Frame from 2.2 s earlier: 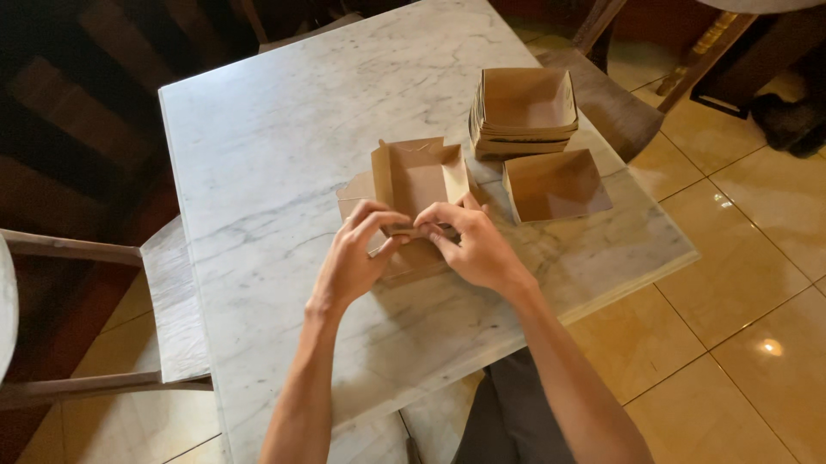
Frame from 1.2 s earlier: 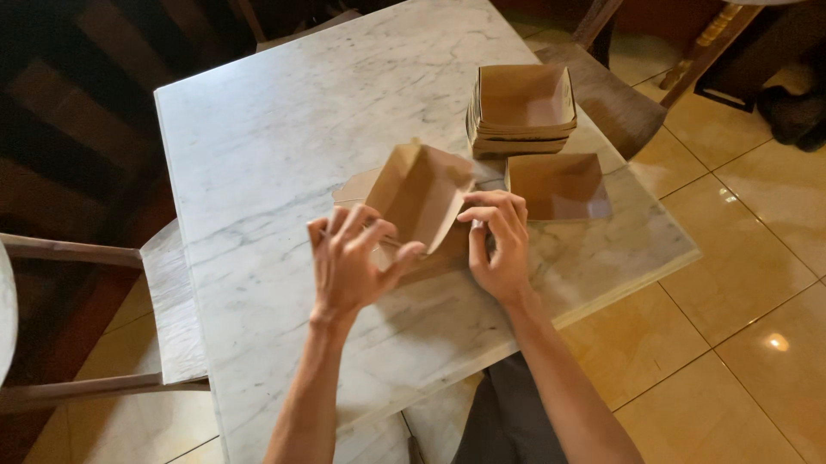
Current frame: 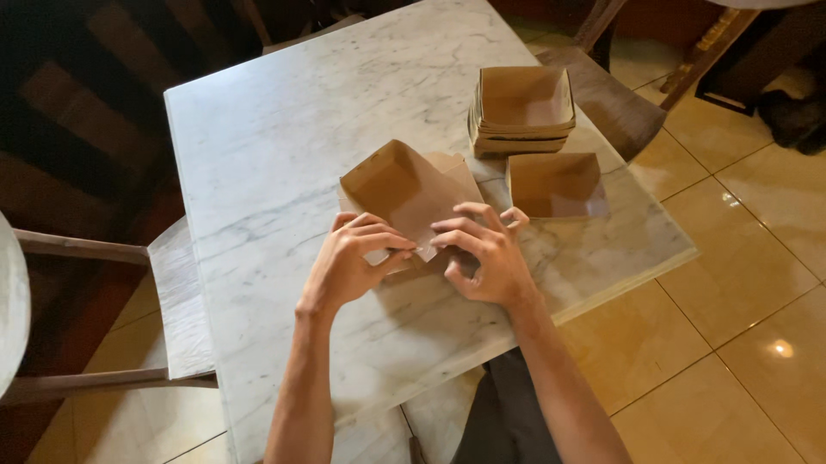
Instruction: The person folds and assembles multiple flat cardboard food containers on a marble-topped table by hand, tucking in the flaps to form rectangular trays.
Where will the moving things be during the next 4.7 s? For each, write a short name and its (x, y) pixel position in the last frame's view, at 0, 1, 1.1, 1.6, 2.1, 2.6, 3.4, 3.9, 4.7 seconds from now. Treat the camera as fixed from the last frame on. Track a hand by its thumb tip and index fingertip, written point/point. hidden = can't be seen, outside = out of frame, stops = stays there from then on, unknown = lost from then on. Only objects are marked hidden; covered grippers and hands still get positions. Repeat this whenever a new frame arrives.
brown cardboard food tray: (398, 197) (395, 193) (392, 189) (408, 190) (413, 193) (413, 191) (421, 189) stops
left hand: (407, 255)/(410, 253) (396, 251)/(388, 220) (396, 248)/(389, 237) (387, 230)/(384, 230) (391, 227)/(378, 229) (381, 233)/(385, 228) (392, 233)/(386, 230) (393, 229)/(380, 227) (384, 239)/(385, 222)
right hand: (456, 262)/(438, 251) (403, 233)/(407, 233) (405, 237)/(406, 232) (452, 236)/(439, 212) (413, 223)/(401, 219) (411, 223)/(407, 217) (409, 216)/(404, 221) (409, 222)/(402, 225) (405, 233)/(393, 232)

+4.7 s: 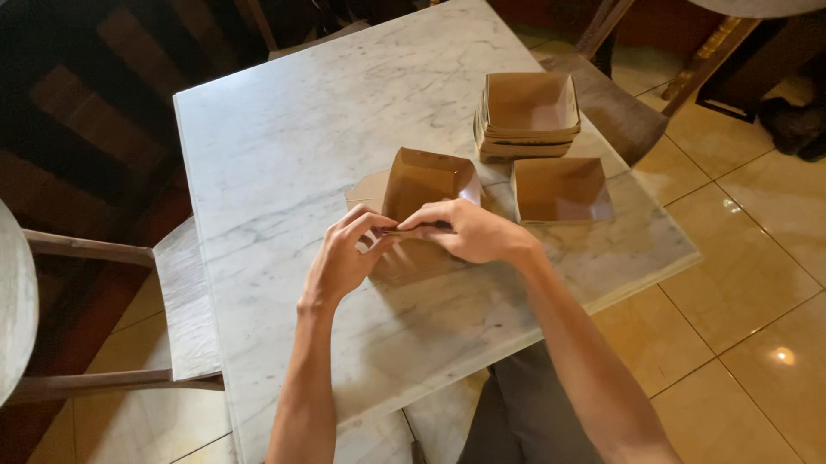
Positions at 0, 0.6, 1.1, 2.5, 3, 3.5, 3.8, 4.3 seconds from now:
brown cardboard food tray: (431, 192) (426, 196) (423, 194) (422, 190) (417, 194) (423, 195) (423, 201) (417, 208)
left hand: (394, 241)/(395, 223) (404, 248)/(395, 240) (433, 239)/(433, 239) (434, 231)/(436, 231) (443, 246)/(441, 240) (452, 257)/(406, 200) (419, 262)/(404, 194) (395, 269)/(401, 207)
right hand: (416, 234)/(404, 233) (422, 217)/(404, 214) (474, 245)/(468, 229) (444, 242)/(479, 217) (452, 238)/(464, 231) (480, 226)/(473, 226) (484, 226)/(480, 220) (463, 231)/(476, 221)

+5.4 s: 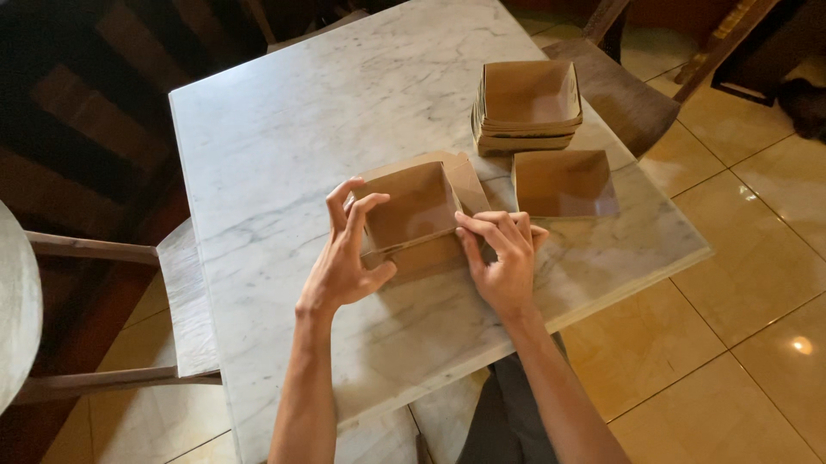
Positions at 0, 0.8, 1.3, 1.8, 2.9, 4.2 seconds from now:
brown cardboard food tray: (408, 209) (419, 216) (421, 219) (570, 173) (562, 195) (562, 194)
left hand: (388, 270)/(388, 200) (406, 271)/(357, 185) (411, 276)/(369, 236) (426, 273)/(412, 243) (427, 273)/(417, 244) (422, 285)/(418, 238)
right hand: (458, 228)/(455, 216) (450, 174)/(448, 170) (421, 268)/(421, 226) (564, 217)/(563, 181) (535, 238)/(537, 162) (455, 259)/(452, 249)

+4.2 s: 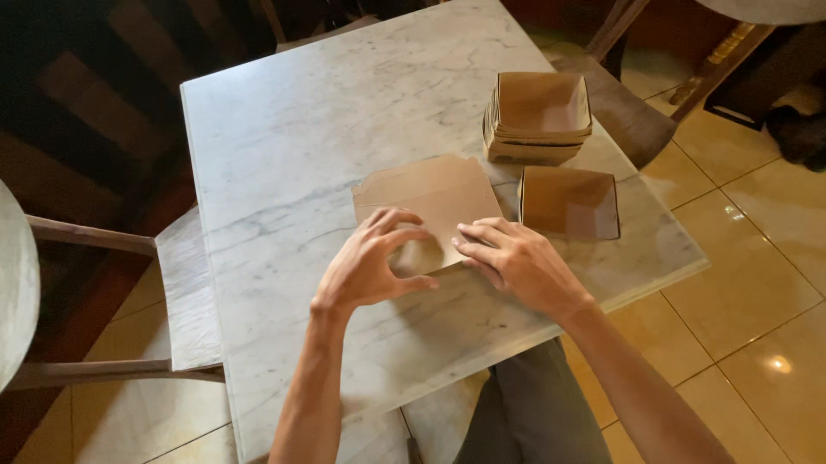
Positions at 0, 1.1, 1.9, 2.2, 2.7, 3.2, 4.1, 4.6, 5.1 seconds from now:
left hand: (432, 285)/(430, 239) (409, 238)/(414, 230) (412, 244)/(414, 230) (412, 246)/(414, 217) (387, 238)/(388, 228) (390, 242)/(394, 246) (402, 250)/(396, 264) (417, 251)/(405, 246) (416, 270)/(406, 251)
right hand: (465, 261)/(462, 252) (441, 235)/(442, 210) (470, 243)/(474, 219) (477, 242)/(479, 209) (450, 254)/(452, 252) (441, 284)/(434, 244) (445, 248)/(450, 253) (447, 244)/(440, 238) (460, 261)/(464, 255)

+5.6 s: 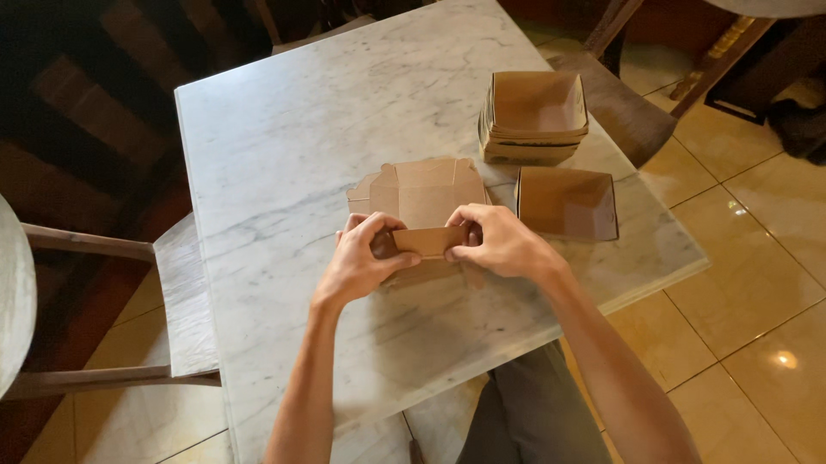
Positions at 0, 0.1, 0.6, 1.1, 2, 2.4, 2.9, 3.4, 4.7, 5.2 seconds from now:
left hand: (415, 261)/(404, 236) (410, 247)/(404, 229) (404, 242)/(399, 230) (410, 255)/(396, 227) (410, 259)/(398, 227) (385, 286)/(380, 239) (393, 283)/(395, 261) (398, 268)/(395, 247) (389, 254)/(387, 236) (393, 256)/(395, 241)
right hand: (456, 257)/(453, 237) (460, 252)/(452, 234) (437, 242)/(442, 225) (428, 244)/(443, 216) (465, 238)/(455, 201) (435, 232)/(435, 208) (423, 222)/(419, 223) (421, 229)/(417, 226) (399, 243)/(407, 242) (401, 250)/(413, 234)

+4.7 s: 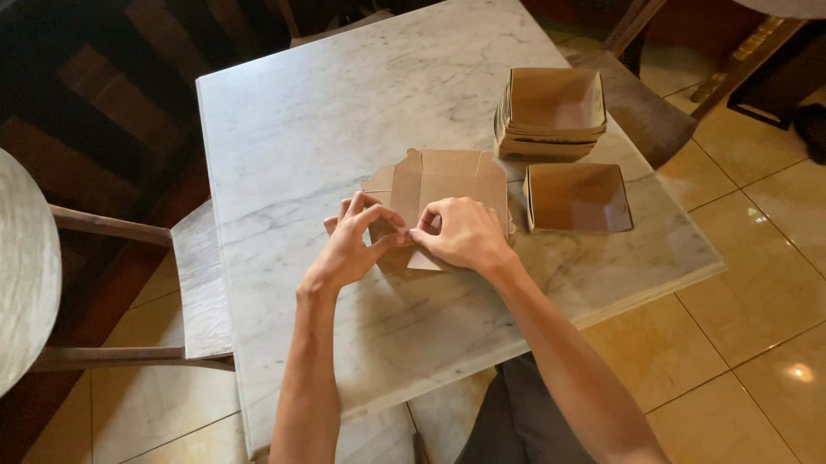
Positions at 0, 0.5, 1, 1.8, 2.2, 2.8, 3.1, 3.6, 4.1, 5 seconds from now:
left hand: (402, 246)/(401, 228) (406, 247)/(409, 233) (422, 255)/(433, 236) (440, 236)/(455, 224) (441, 230)/(448, 224) (468, 260)/(466, 251) (478, 266)/(475, 249) (475, 264)/(470, 250) (438, 225)/(434, 216) (443, 224)/(442, 225)
right hand: (413, 235)/(420, 234) (414, 242)/(426, 226) (482, 290)/(472, 246) (496, 265)/(482, 235) (486, 250)/(479, 246) (481, 233)/(483, 229) (481, 234)/(478, 231) (501, 236)/(485, 210) (497, 246)/(494, 240) (463, 234)/(460, 229)

